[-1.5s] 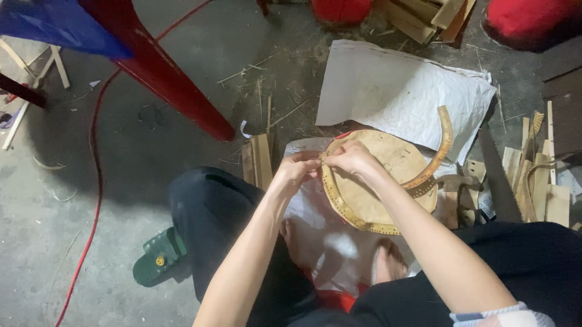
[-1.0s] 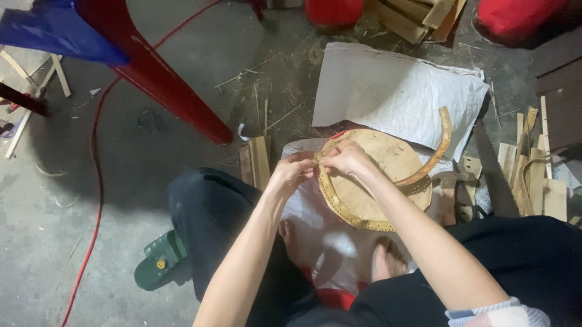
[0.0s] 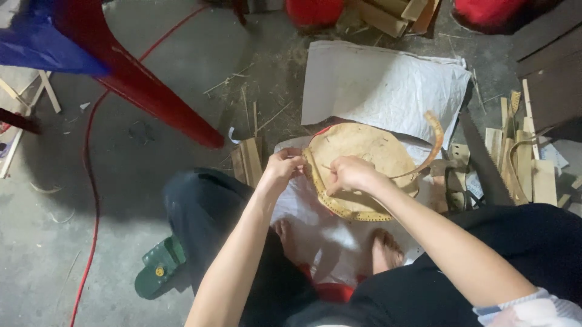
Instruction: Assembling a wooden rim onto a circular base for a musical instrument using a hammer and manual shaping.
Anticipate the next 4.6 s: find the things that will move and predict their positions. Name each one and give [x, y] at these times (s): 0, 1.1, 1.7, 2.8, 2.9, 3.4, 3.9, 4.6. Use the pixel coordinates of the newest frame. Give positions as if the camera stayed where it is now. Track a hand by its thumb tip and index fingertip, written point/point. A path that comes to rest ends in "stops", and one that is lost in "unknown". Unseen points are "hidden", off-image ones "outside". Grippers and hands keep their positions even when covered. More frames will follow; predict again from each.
curved perforated rim strip: [431, 156] [560, 147] [500, 162] stops
claw hammer: [439, 194] [439, 194] [438, 207] [348, 188] [341, 188] [339, 187] stops
left hand: [304, 161]/[300, 152] [309, 160]/[304, 150] [304, 159]/[299, 155] [304, 161]/[303, 163] stops
right hand: [326, 196]/[333, 188] [471, 185]/[462, 176] [446, 225]/[453, 215] [354, 206]/[348, 201] [346, 206]/[345, 190] [345, 207]/[343, 186] [343, 208]/[343, 182] [342, 209]/[340, 192]

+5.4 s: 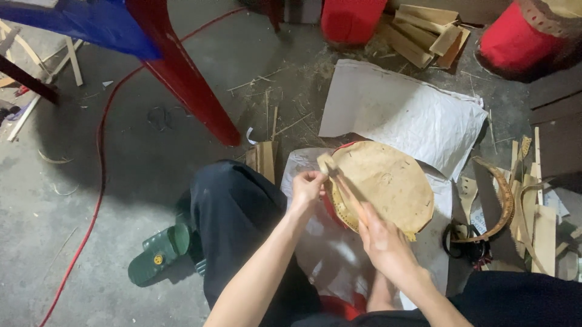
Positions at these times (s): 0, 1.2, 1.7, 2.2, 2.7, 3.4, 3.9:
curved perforated rim strip: [506, 197] [506, 197] [506, 197] [517, 204] outside [424, 119] [434, 99]
claw hammer: [356, 204] [486, 199] [443, 232] [435, 237] stops
left hand: [325, 174]/[324, 178] [331, 166]/[323, 167] [336, 165]/[324, 164] [336, 165]/[326, 164] [338, 152]/[327, 143] [356, 129]/[357, 135] [358, 127]/[367, 134]
right hand: [360, 225]/[361, 214] [461, 209]/[461, 199] [431, 240]/[439, 232] [473, 235]/[476, 236] [550, 193]/[554, 187] [505, 154]/[483, 127] [498, 150]/[486, 123]

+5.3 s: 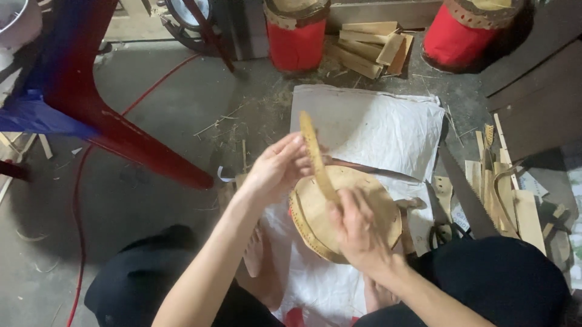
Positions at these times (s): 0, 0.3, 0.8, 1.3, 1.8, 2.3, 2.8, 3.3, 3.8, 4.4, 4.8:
curved perforated rim strip: [315, 154] [316, 149] [332, 161] [332, 151] [339, 162] [339, 155] [341, 160] [339, 159] [317, 166] [312, 172] [302, 180]
left hand: [302, 140]/[319, 135] [309, 161]/[319, 137] [317, 171]/[331, 157] [295, 178]/[303, 169] [299, 176]/[301, 166] [301, 173]/[303, 166] [300, 176]/[302, 169] [299, 178]/[305, 169] [298, 177]/[305, 169] [299, 180]/[303, 175] [301, 178]/[301, 176]
right hand: [332, 203]/[334, 212] [323, 214]/[331, 218] [350, 175]/[363, 133] [385, 150]/[383, 156] [394, 172]/[395, 180] [383, 170]/[388, 177] [384, 169]/[389, 177] [376, 160]/[380, 155] [323, 159]/[328, 162] [323, 167]/[322, 165] [308, 174]/[307, 171]

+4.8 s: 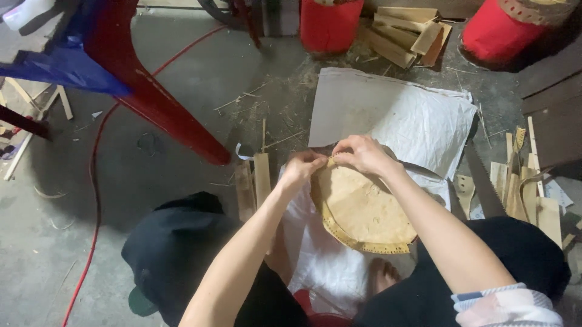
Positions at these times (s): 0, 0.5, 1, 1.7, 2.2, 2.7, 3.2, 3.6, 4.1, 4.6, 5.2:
left hand: [327, 161]/[327, 160] [319, 166]/[320, 160] [321, 166]/[320, 161] [321, 166]/[319, 162] [322, 170]/[321, 162] [312, 172]/[316, 162] [319, 168]/[317, 165] [321, 168]/[317, 165] [317, 170]/[318, 166] [319, 165]/[316, 167] [329, 162]/[324, 161]

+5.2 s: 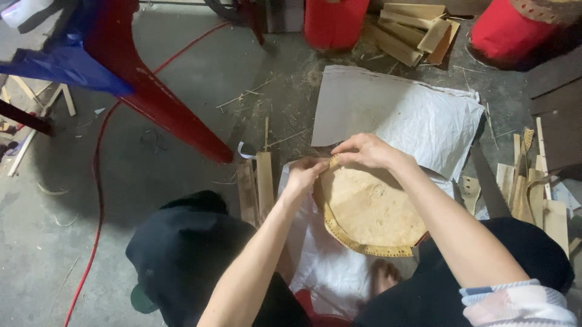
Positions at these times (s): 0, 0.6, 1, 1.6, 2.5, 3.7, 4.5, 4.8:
curved perforated rim strip: [336, 161] [364, 148] [364, 150] [347, 156] [341, 158] [365, 150] [386, 148] [387, 148]
right hand: [335, 161]/[332, 154] [371, 146]/[372, 146] [374, 153]/[373, 150] [351, 152]/[348, 149] [346, 157]/[348, 155] [371, 147]/[372, 149] [411, 156]/[402, 148] [399, 164]/[399, 143]

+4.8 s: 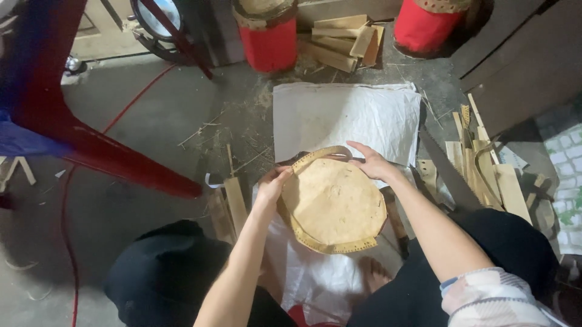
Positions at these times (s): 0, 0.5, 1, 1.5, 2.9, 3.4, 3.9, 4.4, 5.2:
curved perforated rim strip: [335, 150] [333, 150] [339, 154] [346, 155] [345, 161] [346, 161] [340, 159] [335, 157] [320, 160]
right hand: [350, 162]/[346, 143] [353, 160]/[354, 155] [370, 165]/[367, 169] [374, 166]/[371, 170] [371, 191]/[375, 184] [370, 189]/[375, 185] [371, 191]/[366, 173] [353, 160]/[349, 154] [328, 161]/[324, 158]

